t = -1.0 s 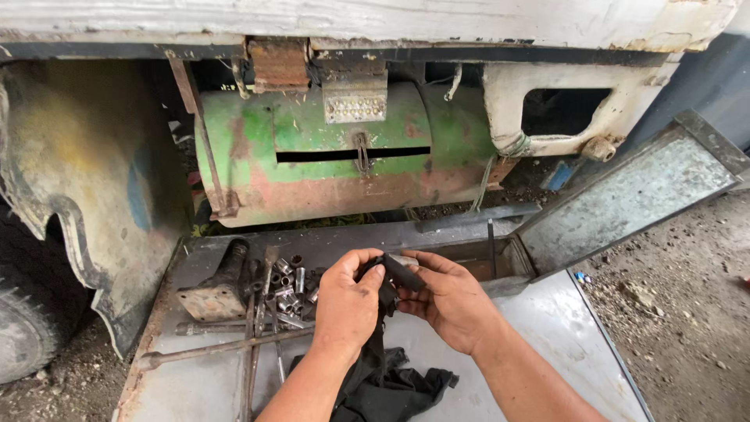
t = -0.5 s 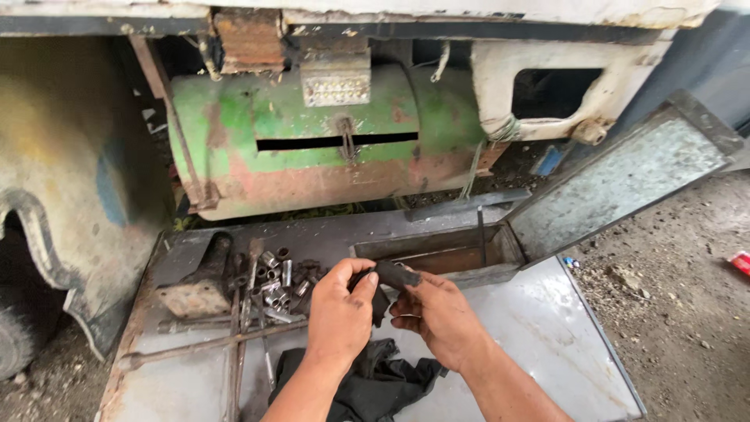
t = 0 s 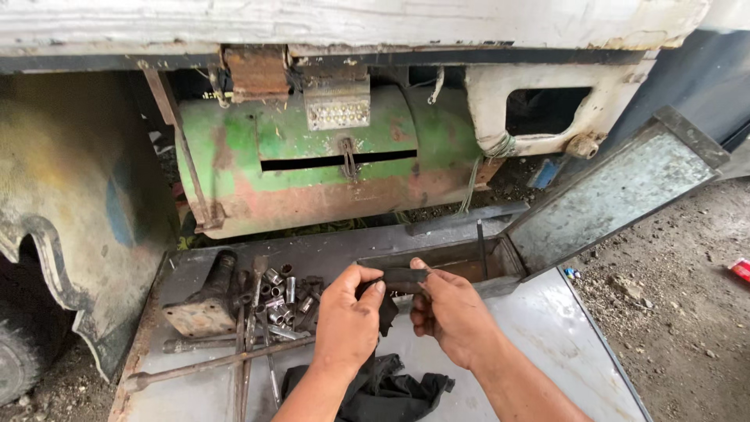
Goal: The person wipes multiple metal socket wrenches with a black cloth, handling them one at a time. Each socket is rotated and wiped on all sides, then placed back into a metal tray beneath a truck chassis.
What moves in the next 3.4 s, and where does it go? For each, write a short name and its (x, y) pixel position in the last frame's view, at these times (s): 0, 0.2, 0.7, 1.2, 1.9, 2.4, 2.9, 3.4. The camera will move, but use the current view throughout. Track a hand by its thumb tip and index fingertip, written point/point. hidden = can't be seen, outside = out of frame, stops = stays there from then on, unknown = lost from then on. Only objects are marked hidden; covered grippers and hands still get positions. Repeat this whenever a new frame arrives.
black cloth: (377, 377) (379, 378) (368, 369) (360, 365) (351, 372) (303, 397) (307, 392) (330, 364)
long dark socket: (402, 277) (400, 283) (440, 268) (417, 278) (408, 281) (400, 284) (400, 284) hidden
short grey metal socket: hidden hidden hidden hidden hidden hidden (317, 306) (334, 245)
left hand: (379, 282)/(381, 277) (382, 282)/(382, 277) (343, 288)/(340, 280) (346, 310)/(343, 305) (310, 309)/(303, 303) (241, 327)/(230, 321) (279, 321)/(273, 312) (312, 270)/(309, 261)
right hand: (415, 263)/(412, 284) (415, 265)/(411, 279) (437, 270)/(442, 264) (415, 283)/(422, 274) (396, 270)/(407, 256) (314, 316)/(316, 308) (316, 324)/(324, 317) (342, 242)/(338, 234)

